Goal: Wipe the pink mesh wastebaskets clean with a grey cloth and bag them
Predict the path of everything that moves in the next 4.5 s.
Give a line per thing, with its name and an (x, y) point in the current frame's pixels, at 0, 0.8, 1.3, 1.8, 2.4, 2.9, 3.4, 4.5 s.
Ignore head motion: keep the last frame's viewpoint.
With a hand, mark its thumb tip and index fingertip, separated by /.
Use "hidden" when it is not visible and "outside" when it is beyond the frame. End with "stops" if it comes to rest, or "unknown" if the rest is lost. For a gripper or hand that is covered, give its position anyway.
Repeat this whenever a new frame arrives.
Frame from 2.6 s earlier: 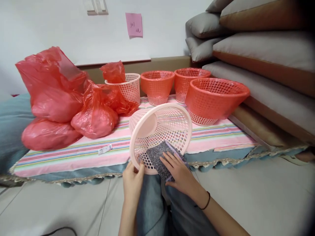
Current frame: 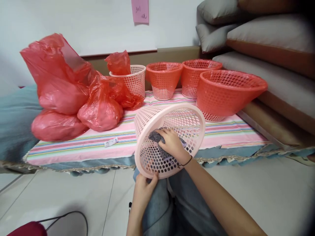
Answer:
pink mesh wastebasket: (168, 137) (172, 133) (165, 141) (156, 140) (156, 140) (156, 140) (145, 144) (170, 139)
grey cloth: (161, 142) (156, 146) (156, 147) (163, 149) (166, 162) (160, 160) (161, 164) (153, 146)
left hand: (158, 172)/(159, 176) (144, 153)/(141, 144) (149, 165)/(132, 165) (159, 148)/(148, 144) (158, 159)/(155, 150) (153, 156)/(149, 147) (155, 155)/(154, 149) (141, 155)/(144, 158)
right hand: (161, 142)/(155, 132) (157, 143)/(158, 139) (157, 142)/(159, 134) (165, 142)/(166, 127) (178, 149)/(180, 141) (156, 163)/(165, 138) (160, 156)/(161, 146) (154, 141)/(153, 137)

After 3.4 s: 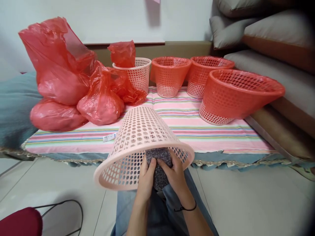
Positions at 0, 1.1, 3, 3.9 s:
pink mesh wastebasket: (144, 146) (172, 142) (164, 141) hidden
grey cloth: (159, 165) (152, 145) (157, 143) hidden
left hand: (154, 156)/(153, 148) (138, 155)/(141, 159) (150, 131)/(148, 130) (168, 174)/(170, 163)
right hand: (159, 157)/(160, 147) (154, 140)/(153, 136) (151, 143)/(156, 133) unknown

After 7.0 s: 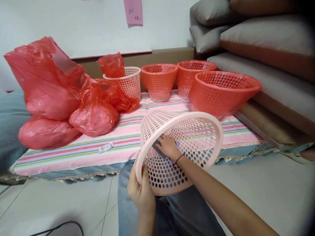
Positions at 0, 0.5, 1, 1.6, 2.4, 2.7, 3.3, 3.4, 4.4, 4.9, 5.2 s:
pink mesh wastebasket: (177, 148) (176, 147) (180, 147) (184, 156) (176, 150) (174, 151) (160, 115) (159, 111) (165, 103) (163, 105) (162, 105)
grey cloth: (159, 147) (162, 158) (178, 200) (172, 192) (173, 192) (172, 192) (173, 136) (169, 126) (159, 112) (157, 117) (159, 130)
left hand: (145, 165)/(141, 157) (144, 164)/(141, 158) (150, 165)/(134, 153) (150, 172)/(138, 158) unknown
right hand: (156, 144)/(155, 138) (164, 152)/(159, 149) (186, 196)/(171, 184) (182, 196)/(170, 182) (179, 192)/(169, 178) (180, 192)/(171, 178) (175, 127)/(171, 119) (170, 119)/(168, 112) (159, 107)/(158, 104) (157, 114)/(156, 112) (161, 129)/(156, 125)

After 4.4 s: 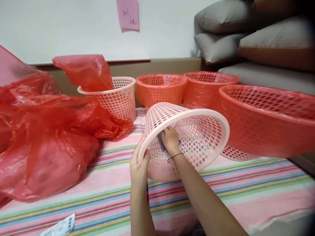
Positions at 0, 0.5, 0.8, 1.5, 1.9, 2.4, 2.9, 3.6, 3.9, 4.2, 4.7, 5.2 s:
pink mesh wastebasket: (180, 138) (176, 141) (175, 143) (175, 142) (174, 143) (178, 142) (180, 142) (183, 141) (183, 141) (184, 141) (183, 141) (174, 142)
grey cloth: (164, 141) (161, 149) (167, 180) (160, 147) (169, 183) (162, 144) (166, 162) (162, 161) (173, 153) (166, 157) (163, 158) (175, 146)
left hand: (149, 148)/(145, 139) (142, 148)/(142, 143) (142, 149)/(141, 142) (141, 149)/(141, 143) (141, 149)/(141, 144) (144, 148)/(144, 142) (145, 151)/(144, 144) (148, 151)/(147, 145) (148, 150)/(146, 145) (148, 150)/(148, 146) (147, 150)/(145, 142) (170, 151)/(170, 140)
right hand: (164, 133)/(162, 128) (161, 145)/(159, 139) (170, 178)/(162, 168) (161, 146)/(158, 139) (175, 180)/(165, 168) (162, 139)/(161, 132) (171, 156)/(166, 146) (166, 155)/(161, 145) (176, 146)/(174, 137) (167, 155)/(167, 147) (168, 178)/(159, 157) (183, 141)/(174, 140)

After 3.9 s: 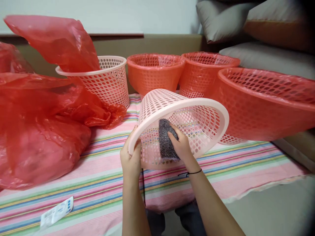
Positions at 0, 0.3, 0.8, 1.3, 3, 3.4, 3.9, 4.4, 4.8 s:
pink mesh wastebasket: (176, 127) (177, 128) (176, 128) (166, 128) stops
grey cloth: (166, 140) (159, 144) (156, 144) (168, 132) (154, 136) (165, 137) (160, 140) (157, 136) (165, 134)
left hand: (140, 138)/(139, 132) (140, 137)/(140, 134) (139, 137)/(137, 130) (163, 137)/(163, 126) (151, 139)/(151, 132) (157, 140)/(154, 138) (141, 133)/(141, 134) (161, 136)/(155, 130) (155, 171)/(154, 148)
right hand: (169, 133)/(167, 124) (160, 141)/(160, 134) (161, 162)/(152, 143) (176, 128)/(167, 127) (170, 131)/(168, 128) (175, 131)/(173, 125) (176, 140)/(173, 133) (165, 136)/(161, 131) (166, 128)/(165, 127)

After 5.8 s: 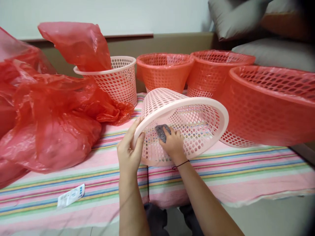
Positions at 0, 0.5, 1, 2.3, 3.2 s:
pink mesh wastebasket: (177, 126) (180, 125) (184, 123) (175, 125) (175, 125)
grey cloth: (163, 132) (160, 138) (159, 142) (169, 139) (166, 135)
left hand: (144, 133)/(140, 119) (145, 134)/(143, 118) (152, 133)/(150, 117) (164, 144)/(161, 131) (172, 139)/(163, 120)
right hand: (160, 138)/(164, 127) (161, 136)/(160, 127) (154, 136)/(163, 131) (172, 138)/(170, 125) (171, 133)/(169, 120)

